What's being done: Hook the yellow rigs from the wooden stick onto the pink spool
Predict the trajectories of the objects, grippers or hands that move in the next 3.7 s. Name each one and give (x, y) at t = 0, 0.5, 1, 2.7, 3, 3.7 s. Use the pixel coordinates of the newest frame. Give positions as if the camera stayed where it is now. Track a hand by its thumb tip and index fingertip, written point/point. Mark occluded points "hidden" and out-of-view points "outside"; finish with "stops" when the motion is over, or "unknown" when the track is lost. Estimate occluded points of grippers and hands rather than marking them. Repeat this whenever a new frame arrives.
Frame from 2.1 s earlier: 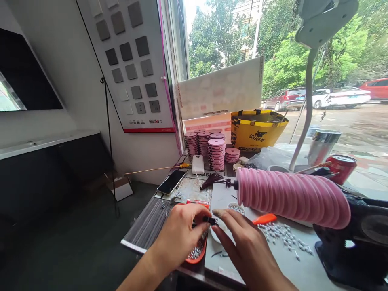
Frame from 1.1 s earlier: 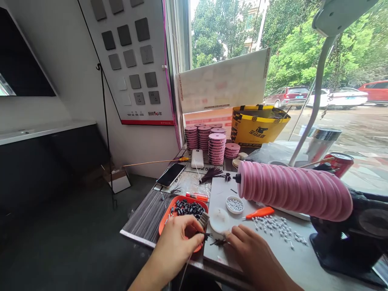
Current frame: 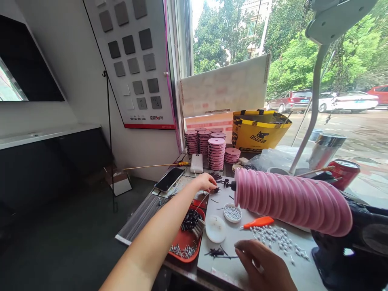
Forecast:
left hand: (216, 188)/(216, 188) (215, 203)/(215, 200) (220, 208)/(219, 206) outside/(238, 254) outside/(235, 251) outside/(231, 248)

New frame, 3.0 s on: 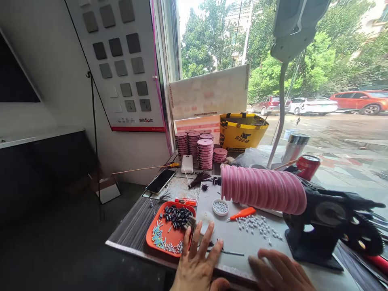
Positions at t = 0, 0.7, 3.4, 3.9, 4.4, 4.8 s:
right hand: (262, 273)/(254, 257) (254, 279)/(244, 258) unknown

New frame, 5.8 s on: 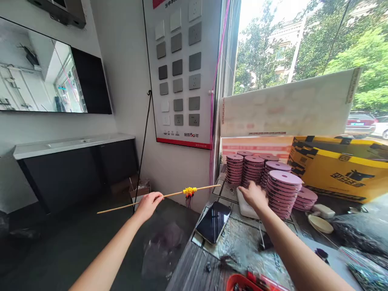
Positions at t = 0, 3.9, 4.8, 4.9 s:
wooden stick with yellow rigs: (162, 196) outside outside outside
white power bank: (247, 204) (262, 216) stops
left hand: (163, 197)/(163, 199) outside outside outside

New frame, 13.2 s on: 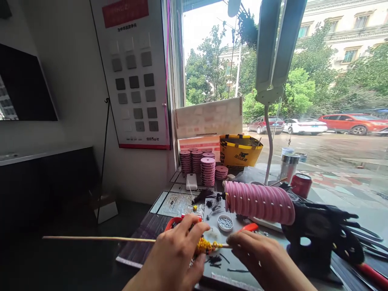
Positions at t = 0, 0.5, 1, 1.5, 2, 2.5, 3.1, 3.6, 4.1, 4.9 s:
wooden stick with yellow rigs: (161, 241) (184, 229) (167, 222) (163, 219) (162, 221) (156, 220) (156, 215) (154, 215) (154, 213) (157, 216)
small yellow rig: hidden (225, 231) (232, 223) (235, 220) (233, 223) (250, 213) (233, 199) (234, 203) (233, 196) (233, 196)
left hand: (198, 253)/(211, 232) (219, 232)/(216, 239) (213, 225)/(206, 232) (205, 217)/(203, 224) (205, 219)/(202, 226) (197, 215)/(195, 224) (197, 210)/(191, 219) (197, 210)/(192, 218) (196, 208)/(193, 216) (199, 211)/(191, 221)
right hand: (234, 245)/(233, 251) (222, 239)/(213, 231) (239, 233)/(229, 242) (243, 231)/(233, 234) (238, 228)/(228, 229) (246, 221)/(239, 220) (230, 202)/(236, 219) (237, 215)/(236, 232) (233, 212)/(249, 234) (247, 205)/(248, 218)

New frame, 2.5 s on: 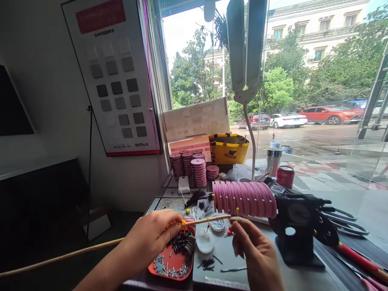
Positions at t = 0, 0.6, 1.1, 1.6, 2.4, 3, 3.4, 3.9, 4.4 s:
wooden stick with yellow rigs: (139, 235) (139, 231) (136, 230) (137, 229) (140, 231) (148, 230) (150, 231) (147, 226) (154, 230)
small yellow rig: (236, 214) (220, 202) (220, 206) (220, 199) stops
left hand: (183, 224)/(182, 233) (182, 219)/(177, 229) (181, 219)/(179, 228) (180, 217)/(179, 226) (184, 220)/(178, 231) (194, 221)/(192, 229) (197, 221)/(194, 230) (190, 214)/(186, 225) (201, 220)/(197, 230)
right hand: (232, 223)/(227, 223) (216, 205)/(224, 222) (222, 219)/(223, 236) (220, 215)/(237, 235) (232, 207)/(235, 219) (194, 237)/(188, 239) (195, 234)/(190, 241) (239, 207)/(243, 221) (196, 237)/(189, 231)

